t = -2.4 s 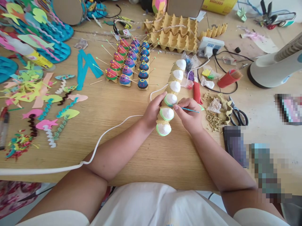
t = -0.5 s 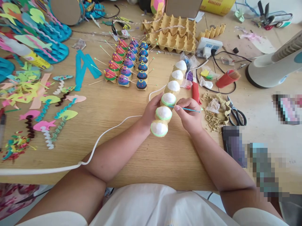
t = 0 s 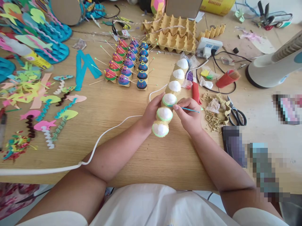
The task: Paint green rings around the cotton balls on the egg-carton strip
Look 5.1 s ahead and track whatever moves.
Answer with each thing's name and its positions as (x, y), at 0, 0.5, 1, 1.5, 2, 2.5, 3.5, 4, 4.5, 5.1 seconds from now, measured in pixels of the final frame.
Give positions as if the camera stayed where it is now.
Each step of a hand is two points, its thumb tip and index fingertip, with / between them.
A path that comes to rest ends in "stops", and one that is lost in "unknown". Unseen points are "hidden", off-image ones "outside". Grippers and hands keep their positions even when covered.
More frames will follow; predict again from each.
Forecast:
egg-carton strip with white balls: (172, 94) (172, 93) (172, 93) (172, 93) (173, 92) (179, 96) (182, 94) (189, 95) (180, 100) (170, 105)
thin blue craft tool: (186, 109) (185, 108) (186, 108) (186, 108) (191, 99) (192, 100) (193, 101) hidden hidden (183, 106)
left hand: (164, 88)/(165, 98) (165, 87)/(168, 97) (163, 87)/(167, 96) (164, 88)/(168, 96) (166, 89)/(172, 95) (173, 93)/(174, 100) (163, 84)/(161, 100) (146, 80)/(154, 105) (165, 86)/(163, 91) (164, 92)/(164, 89)
right hand: (174, 106)/(180, 110) (174, 105)/(180, 110) (175, 104)/(180, 110) (175, 104)/(180, 110) (193, 91)/(189, 96) (185, 94)/(181, 99) (187, 92)/(185, 99) (190, 92)/(187, 100) unknown

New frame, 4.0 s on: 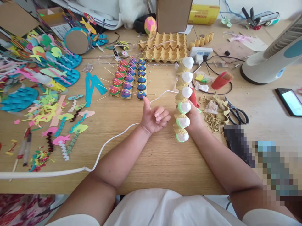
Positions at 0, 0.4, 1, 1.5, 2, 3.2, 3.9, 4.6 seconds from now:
egg-carton strip with white balls: (184, 100) (177, 105) (168, 111) (167, 112) (169, 111) (172, 112) stops
left hand: (144, 91)/(154, 113) (162, 95)/(160, 99) (162, 100)/(162, 97) (160, 104)/(162, 100) (160, 98)/(163, 101) (161, 99)/(165, 102) (163, 100)/(164, 98) (160, 100)/(162, 98)

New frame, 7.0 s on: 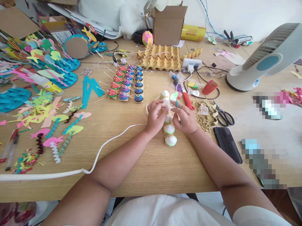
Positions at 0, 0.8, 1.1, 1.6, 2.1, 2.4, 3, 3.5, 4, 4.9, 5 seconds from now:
thin blue craft tool: (179, 110) (185, 107) (178, 111) (183, 97) (194, 96) (193, 97) (189, 101) (187, 102) (184, 98) (178, 96) (179, 96)
small clear bag of green clay: (172, 99) (174, 103) (174, 105) (172, 108) (183, 97) (181, 99) (175, 106) (172, 104) stops
left hand: (168, 107)/(167, 107) (169, 112)/(167, 114) (168, 109)/(169, 109) (165, 108)/(169, 110) (156, 102)/(156, 103) (167, 108)/(166, 106) (169, 110)/(167, 108) (163, 105)/(164, 106) (169, 108)/(166, 109) (170, 109)/(168, 109) (171, 109)/(169, 110)
right hand: (174, 114)/(168, 111) (178, 110)/(176, 111) (171, 115)/(169, 115) (181, 104)/(177, 101) (193, 96)/(191, 103) (192, 97)/(189, 105) (184, 104)/(183, 110) (178, 104)/(181, 109) (187, 100)/(181, 111) (174, 107)/(172, 107) (174, 106)/(173, 105)

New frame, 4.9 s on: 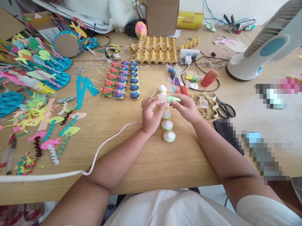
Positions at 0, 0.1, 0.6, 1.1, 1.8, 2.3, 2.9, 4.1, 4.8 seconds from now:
left hand: (166, 103)/(164, 104) (167, 104)/(165, 105) (165, 103)/(164, 104) (164, 102)/(164, 103) (165, 103)/(165, 105) (166, 104)/(165, 105) (166, 103)/(164, 104) (160, 100)/(159, 100) (166, 104)/(168, 101)
right hand: (170, 102)/(169, 102) (170, 101)/(170, 100) (172, 100)/(172, 104) (170, 100)/(170, 102) (172, 98)/(173, 100) (173, 96)/(175, 104) (168, 98)/(176, 101) (171, 100)/(172, 103) (177, 95)/(181, 105)

